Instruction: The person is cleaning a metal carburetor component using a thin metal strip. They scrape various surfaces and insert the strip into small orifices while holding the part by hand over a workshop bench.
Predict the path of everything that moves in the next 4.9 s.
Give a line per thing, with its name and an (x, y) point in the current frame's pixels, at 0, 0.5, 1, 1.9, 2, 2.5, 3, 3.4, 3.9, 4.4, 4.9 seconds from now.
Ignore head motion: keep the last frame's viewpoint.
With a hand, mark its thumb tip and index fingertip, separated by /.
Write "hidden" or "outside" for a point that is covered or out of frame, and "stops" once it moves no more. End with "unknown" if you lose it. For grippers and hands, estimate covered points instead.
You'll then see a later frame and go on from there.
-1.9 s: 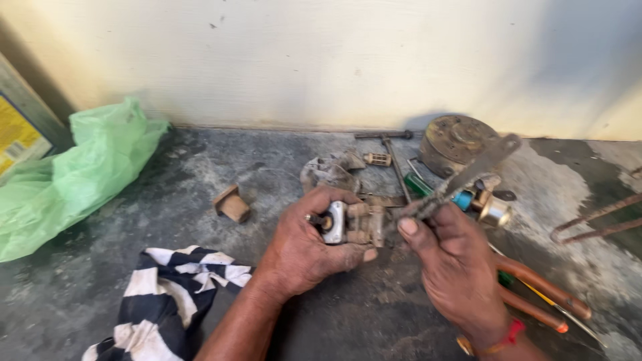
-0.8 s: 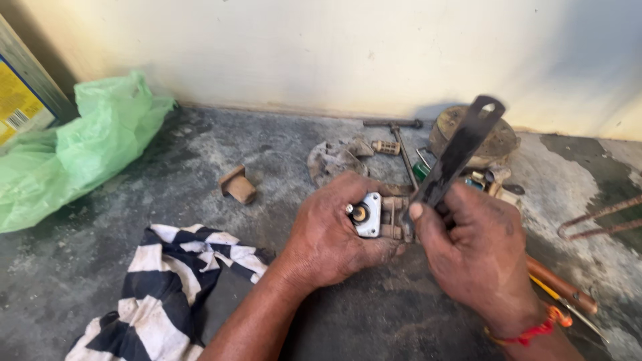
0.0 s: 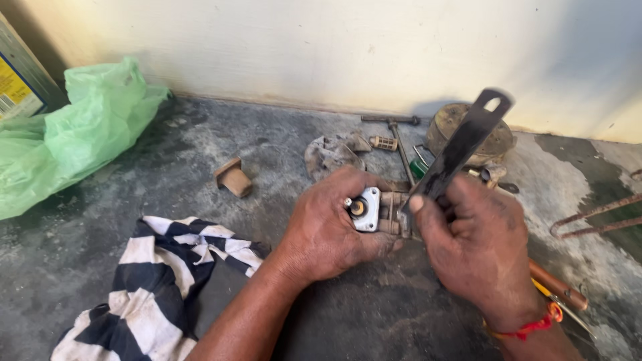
metal carburetor body: (383, 211) (381, 210) (380, 216) (368, 205) (371, 209) (377, 211) (382, 211) (382, 211) (378, 208) stops
thin dark metal strip: (459, 150) (462, 155) (470, 183) (484, 206) (490, 220) (500, 180) (458, 175) (458, 160) (464, 174) (464, 173) (472, 187)
right hand: (422, 202)/(430, 210) (420, 201)/(436, 215) (409, 213)/(428, 222) (429, 214)/(431, 201) (421, 212)/(422, 203) (430, 213)/(427, 204) (411, 213)/(427, 212) (411, 198)/(429, 204) (415, 203)/(420, 206) (413, 199)/(420, 206) (413, 207)/(417, 208)

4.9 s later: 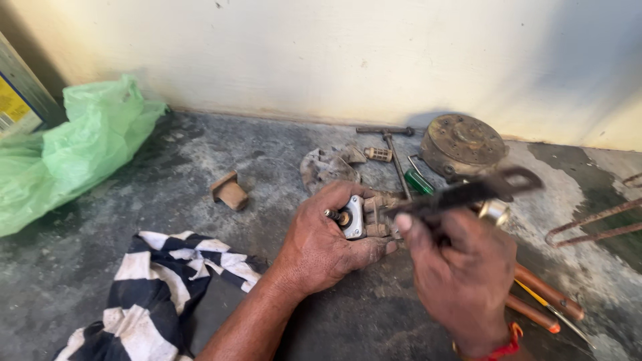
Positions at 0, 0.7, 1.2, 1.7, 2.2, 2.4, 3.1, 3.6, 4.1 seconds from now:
metal carburetor body: (370, 217) (373, 218) (371, 216) (367, 208) (363, 205) (364, 207) (365, 209) (366, 211) (342, 219)
thin dark metal strip: (463, 195) (422, 182) (427, 175) (473, 163) (420, 180) (475, 170) (468, 177) (472, 195) (426, 242)
left hand: (394, 251)/(375, 202) (396, 254)/(379, 207) (392, 246)/(374, 197) (384, 237)/(365, 190) (376, 226)/(357, 198) (381, 229)/(359, 191) (384, 227)/(361, 186) (386, 234)/(360, 191) (352, 248)/(340, 207)
right hand: (407, 215)/(411, 216) (400, 208)/(411, 204) (404, 220)/(417, 224) (419, 214)/(426, 214) (400, 215)/(409, 219) (419, 212)/(423, 210) (412, 212)/(422, 211) (417, 221)/(421, 210) (384, 247)/(388, 245)

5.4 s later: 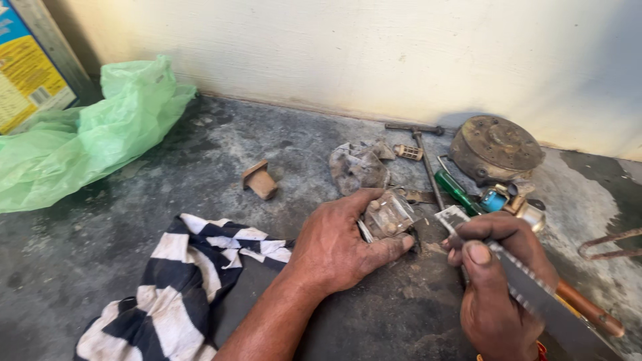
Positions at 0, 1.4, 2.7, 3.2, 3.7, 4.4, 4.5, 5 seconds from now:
thin dark metal strip: (524, 284) (473, 286) (462, 262) (463, 253) (477, 255) (463, 256) (459, 254) (468, 260)
right hand: (478, 240)/(475, 226) (423, 244)/(430, 227) (417, 228)/(421, 209) (417, 222)/(416, 205) (423, 220)/(412, 208) (423, 227)/(424, 208) (420, 229)/(421, 213) (425, 235)/(423, 219)

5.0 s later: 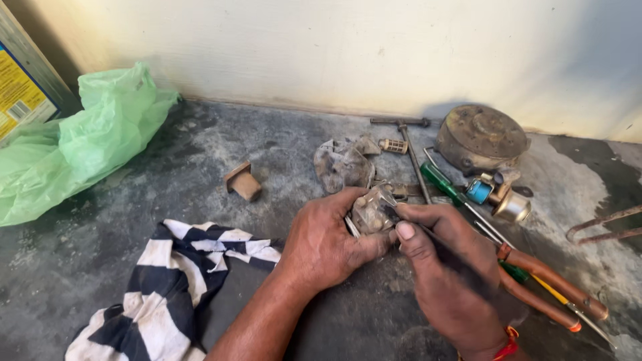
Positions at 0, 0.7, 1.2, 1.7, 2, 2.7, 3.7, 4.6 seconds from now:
thin dark metal strip: (449, 256) (451, 265) (462, 272) (486, 274) (484, 273) (475, 274) (467, 277) (445, 278)
right hand: (407, 233)/(405, 217) (404, 237)/(404, 219) (407, 238)/(404, 222) (432, 236)/(431, 221) (427, 234)/(425, 220) (413, 238)/(410, 226) (417, 238)/(415, 224) (401, 231)/(400, 212)

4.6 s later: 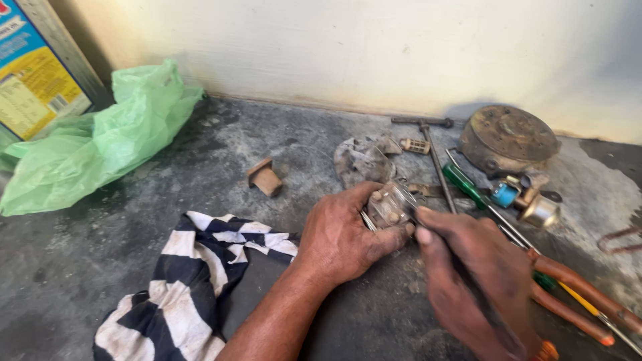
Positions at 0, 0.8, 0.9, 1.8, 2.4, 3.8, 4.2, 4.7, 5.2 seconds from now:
thin dark metal strip: (464, 276) (462, 265) (480, 249) (438, 260) (439, 250) (449, 257) (475, 250) (466, 249) (480, 248)
left hand: (402, 234)/(382, 198) (409, 236)/(388, 198) (410, 238)/(388, 202) (408, 231)/(386, 203) (403, 238)/(389, 214) (406, 235)/(390, 204) (408, 241)/(394, 208) (407, 243)/(394, 208) (416, 245)/(395, 208)
right hand: (418, 227)/(418, 207) (416, 224)/(426, 209) (441, 212)/(445, 202) (391, 225)/(397, 214) (398, 221)/(407, 206) (408, 229)/(414, 208) (420, 216)/(413, 213) (426, 224)/(416, 210) (427, 215)/(413, 209)

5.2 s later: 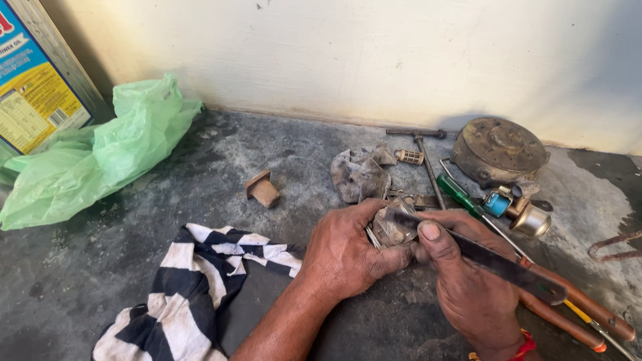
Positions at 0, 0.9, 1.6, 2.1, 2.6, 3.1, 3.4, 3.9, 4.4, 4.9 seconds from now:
thin dark metal strip: (478, 256) (519, 234) (497, 208) (511, 211) (524, 234) (474, 234) (465, 234) (462, 242) (477, 239) (453, 247)
right hand: (426, 223)/(413, 217) (469, 214)/(482, 193) (461, 214)/(458, 209) (478, 215)/(469, 222) (488, 227)/(496, 219) (435, 229)/(433, 216) (428, 225)/(427, 216) (425, 219)/(426, 214) (434, 225)/(435, 212) (418, 228)/(422, 218)

